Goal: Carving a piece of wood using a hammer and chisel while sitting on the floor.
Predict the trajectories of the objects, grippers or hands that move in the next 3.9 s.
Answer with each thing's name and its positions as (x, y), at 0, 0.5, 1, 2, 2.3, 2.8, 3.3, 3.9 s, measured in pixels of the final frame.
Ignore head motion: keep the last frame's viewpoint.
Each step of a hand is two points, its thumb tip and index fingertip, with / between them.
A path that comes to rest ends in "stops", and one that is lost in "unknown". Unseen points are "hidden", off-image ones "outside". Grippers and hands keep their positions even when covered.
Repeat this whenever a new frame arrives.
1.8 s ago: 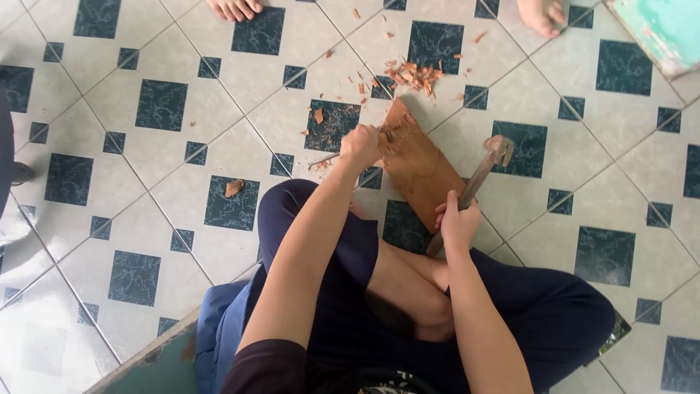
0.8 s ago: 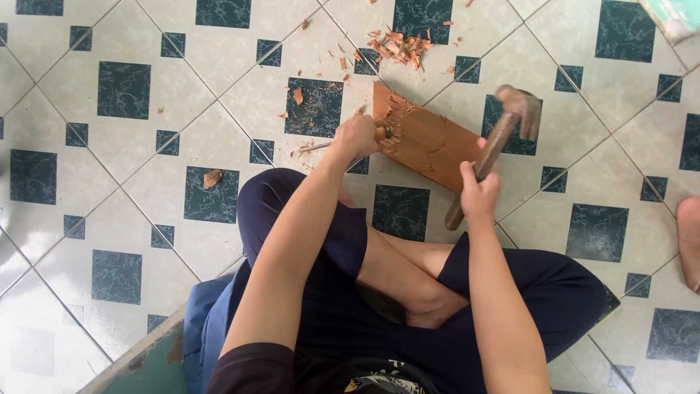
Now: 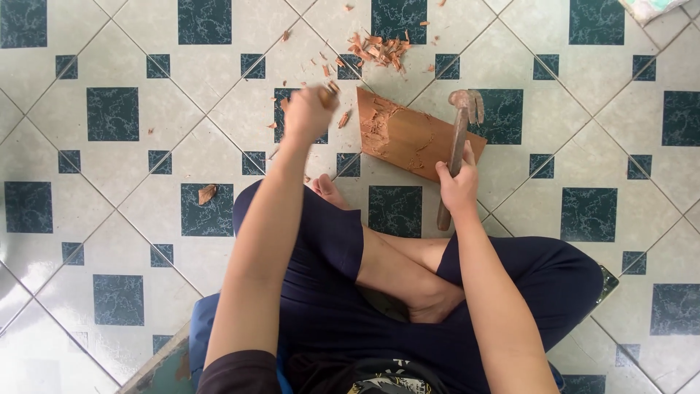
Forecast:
claw hammer: (457, 153) (464, 158) (453, 151) (459, 155) (465, 159) (568, 244) (459, 247) (492, 237)
wooden-handled chisel: (314, 104) (347, 141) (412, 156) (422, 167) (423, 160) (426, 169) (418, 166) (419, 161)
left hand: (338, 106)/(337, 101) (360, 148)/(352, 134) (438, 161)/(427, 163) (445, 172)/(435, 172) (450, 166)/(438, 165) (453, 172)/(444, 174) (442, 170)/(434, 169) (444, 166)/(433, 168)
right hand: (439, 161)/(443, 169) (445, 166)/(447, 171) (440, 159)/(443, 176) (446, 154)/(441, 177) (445, 164)/(439, 182) (515, 259)/(518, 278) (436, 244)/(439, 262) (460, 246)/(458, 261)

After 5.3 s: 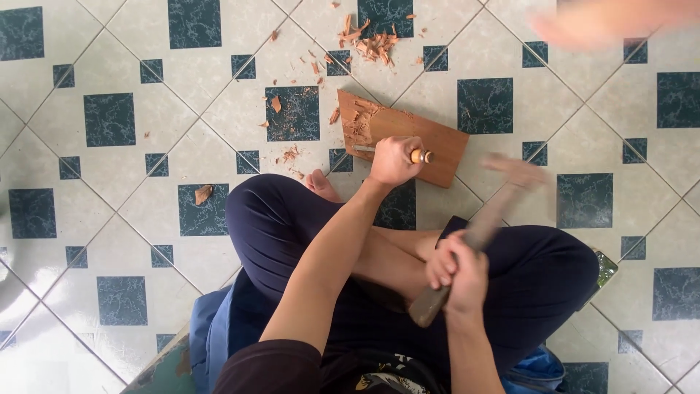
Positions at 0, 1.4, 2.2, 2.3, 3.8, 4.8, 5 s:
claw hammer: (481, 228) (422, 220) (473, 167) (478, 164) (432, 182) stops
wooden-handled chisel: (398, 153) (376, 140) (334, 128) (335, 131) (347, 136) stops
reddish wooden board: (401, 137) (401, 137) (402, 137) (404, 139) (422, 143) stops
smartphone: (605, 268) (605, 268) (605, 268) (605, 268) (605, 268) (594, 280) (593, 279)
left hand: (422, 156)/(415, 156) (401, 148)/(394, 147) (351, 130)/(337, 129) (354, 133)/(340, 132) (380, 125)/(381, 117) stops
right hand: (450, 234)/(453, 252) (402, 225)/(414, 254) (456, 167)/(450, 163) (461, 164)/(458, 159) (599, 260)/(605, 250) (569, 301)/(585, 308) (568, 301)/(585, 307)

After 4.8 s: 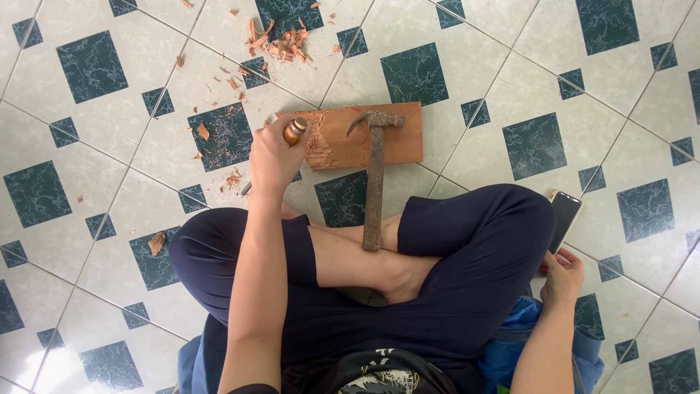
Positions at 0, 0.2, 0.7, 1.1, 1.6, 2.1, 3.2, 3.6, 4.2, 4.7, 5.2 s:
claw hammer: (375, 175) (375, 175) (375, 175) (375, 175) (375, 175) (375, 175) (377, 171) (407, 183) (405, 185) (405, 185) (417, 191)
wooden-handled chisel: (279, 150) (278, 151) (281, 148) (282, 144) (284, 141) (286, 141) (265, 139) (310, 136) (357, 149) (354, 150) (359, 145)
smartphone: (562, 221) (561, 221) (562, 221) (562, 216) (632, 215) (639, 214) (555, 218) stops
left hand: (307, 130)/(304, 125) (307, 129)/(305, 126) (308, 126)/(305, 126) (309, 126)/(307, 126) (310, 126)/(307, 123) (311, 125)/(307, 123) (261, 101)/(271, 135) (335, 116)/(328, 142) (386, 147)/(376, 149) (383, 146)/(372, 153) (387, 142)/(376, 145)
right hand: (544, 248)/(560, 251) (542, 249)/(559, 250) (554, 236)/(565, 245) (546, 217)/(573, 227) (592, 214)/(650, 226) (597, 211)/(654, 222) (359, 188)/(367, 184) (392, 207)/(393, 197) (400, 188)/(394, 199) (393, 189)/(390, 201) (397, 198)/(396, 223)

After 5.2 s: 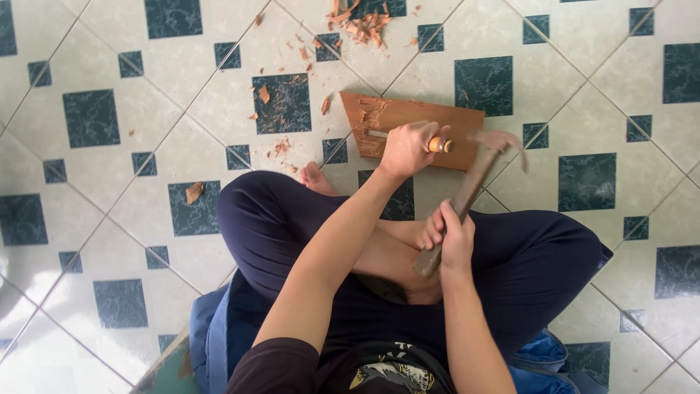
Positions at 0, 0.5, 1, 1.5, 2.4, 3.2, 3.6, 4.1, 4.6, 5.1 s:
claw hammer: (468, 197) (560, 232) (477, 227) (465, 212) (485, 210) (448, 212) (486, 211) (458, 203) (451, 203) (471, 172)
wooden-handled chisel: (413, 140) (412, 138) (410, 143) (401, 136) (391, 139) (388, 139) (385, 137) (380, 137) (373, 135) (404, 131)
left hand: (443, 144)/(431, 144) (437, 142)/(428, 142) (437, 142)/(426, 143) (423, 141)/(417, 140) (413, 141)/(405, 140) (410, 144)/(402, 141) (409, 142)/(401, 140) (404, 140)/(396, 140) (396, 139)/(390, 139) (427, 135)/(419, 135)
right hand: (445, 200)/(438, 225) (486, 235)/(486, 249) (451, 239)/(456, 257) (436, 225)/(444, 245) (443, 223)/(452, 241) (419, 220)/(427, 237) (441, 221)/(448, 241) (433, 216)/(441, 239) (425, 215)/(428, 231) (445, 176)/(449, 192)

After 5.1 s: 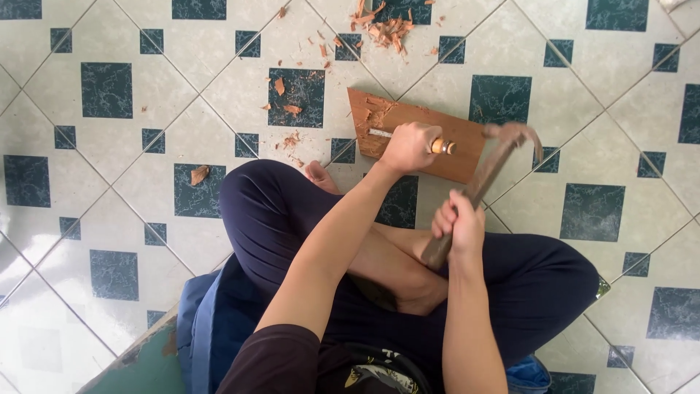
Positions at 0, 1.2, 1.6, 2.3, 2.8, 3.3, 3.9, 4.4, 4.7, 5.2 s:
claw hammer: (476, 190) (437, 209) (439, 213) (519, 220) (497, 213) (482, 225) (482, 226) (547, 240) (497, 214) (477, 213)
wooden-handled chisel: (415, 140) (397, 137) (397, 150) (410, 143) (424, 142) (422, 139) (426, 140) (420, 140) (414, 138) (412, 137)
left hand: (437, 147)/(428, 147) (419, 147)/(413, 146) (410, 169)/(411, 160) (421, 187)/(445, 122) (453, 158)/(445, 146) (447, 145)/(440, 140) (457, 145)/(444, 147) (450, 138)/(443, 143) (442, 136)/(436, 142) (437, 139)/(434, 140)
right hand: (449, 190)/(452, 207) (413, 214)/(416, 234) (417, 219)/(417, 240) (487, 224)/(486, 238) (471, 216)/(469, 230) (459, 227)/(455, 242) (457, 227)/(454, 245) (489, 227)/(490, 248) (452, 215)/(457, 232) (453, 222)/(460, 244)

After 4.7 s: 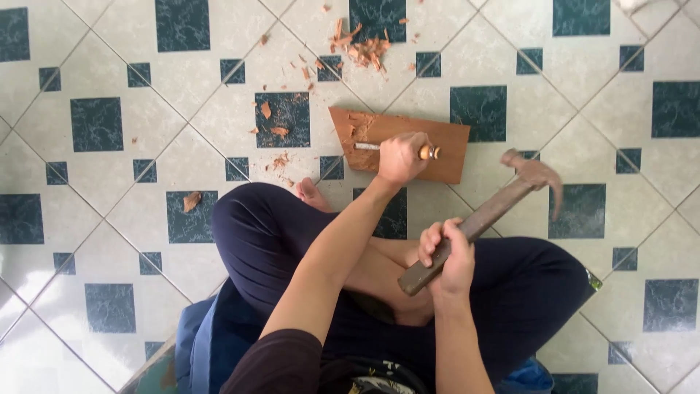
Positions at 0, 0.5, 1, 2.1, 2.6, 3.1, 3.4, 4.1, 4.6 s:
claw hammer: (483, 219) (464, 219) (451, 220) (454, 227) (566, 258) (441, 219) (509, 234) (538, 226) (483, 210)
wooden-handled chisel: (400, 150) (398, 149) (399, 147) (404, 149) (406, 145) (398, 143) (397, 144) (390, 140) (390, 139)
left hand: (427, 146)/(422, 152) (422, 149)/(419, 150) (425, 149)/(418, 151) (429, 147)/(422, 151) (426, 149)/(420, 152) (419, 145)/(414, 149) (418, 143)/(413, 148) (413, 141)/(407, 145) (415, 142)/(408, 142)
right hand: (440, 223)/(446, 239) (442, 229)/(450, 251) (425, 232)/(431, 250) (428, 226)/(433, 244) (496, 243)/(501, 261) (422, 223)/(427, 242) (467, 219)/(456, 248) (475, 224)/(476, 252) (449, 218)/(455, 236)

